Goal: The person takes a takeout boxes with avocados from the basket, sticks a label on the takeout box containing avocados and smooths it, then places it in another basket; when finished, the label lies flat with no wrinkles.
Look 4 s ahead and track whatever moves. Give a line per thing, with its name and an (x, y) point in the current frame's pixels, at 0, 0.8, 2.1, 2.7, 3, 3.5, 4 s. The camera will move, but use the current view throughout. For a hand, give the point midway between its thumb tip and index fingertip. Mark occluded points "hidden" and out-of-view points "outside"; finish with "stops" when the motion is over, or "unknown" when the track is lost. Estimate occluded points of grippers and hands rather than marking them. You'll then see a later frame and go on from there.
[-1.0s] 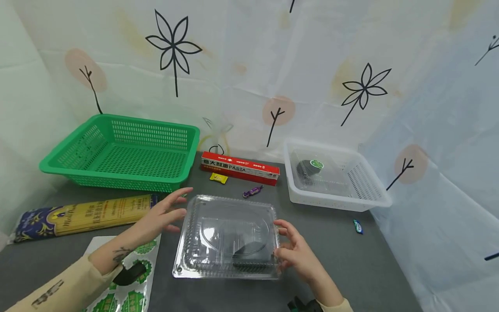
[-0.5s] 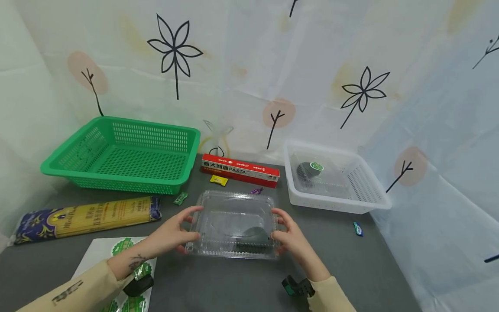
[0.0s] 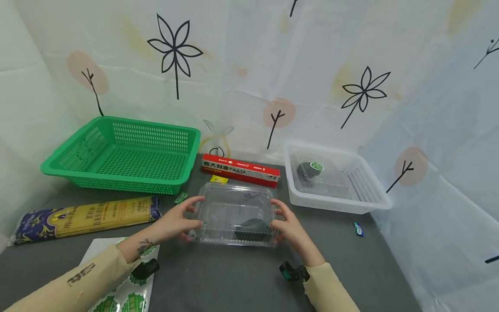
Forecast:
white sheet of green stickers: (121, 276) hidden (154, 243) (182, 246) (177, 253) (152, 264) (136, 275)
round green label sticker: hidden (115, 276) (137, 245) (174, 249) (168, 259) (174, 263) hidden
right hand: (267, 212) (292, 228) (192, 252) (180, 249) (177, 263) (183, 270) (205, 248)

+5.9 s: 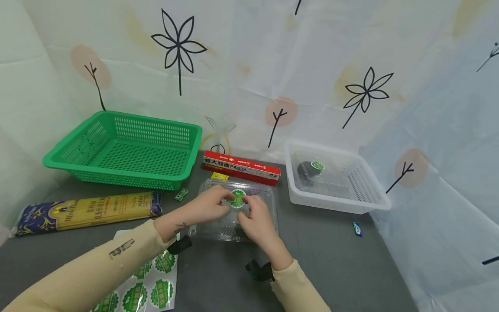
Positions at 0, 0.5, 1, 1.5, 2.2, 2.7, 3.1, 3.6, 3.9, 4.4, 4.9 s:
clear plastic takeout box with avocado: (235, 212) (235, 212) (235, 212) (235, 212) (235, 212) (234, 213) (234, 223) (234, 223) (234, 223) (234, 223) (232, 228)
round green label sticker: (237, 198) (236, 201) (235, 199) (236, 202) (236, 202) (236, 200) (237, 207) (237, 206) (237, 206) (237, 207) (235, 212)
left hand: (228, 205) (229, 213) (229, 213) (215, 212) (203, 216) (197, 203) (199, 194) (152, 178) (144, 174) stops
right hand: (236, 205) (232, 209) (227, 208) (246, 209) (250, 198) (251, 208) (249, 230) (263, 211) (259, 211) (256, 213) (255, 218)

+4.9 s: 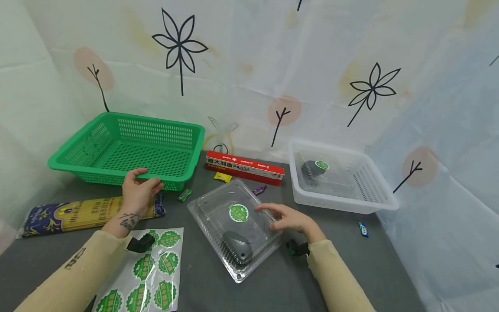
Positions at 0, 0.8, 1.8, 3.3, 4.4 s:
clear plastic takeout box with avocado: (235, 229) (262, 199) (384, 171) (382, 179) hidden
round green label sticker: (239, 212) (266, 180) (387, 155) (384, 163) hidden
right hand: (259, 219) (294, 195) (413, 173) (406, 175) unknown

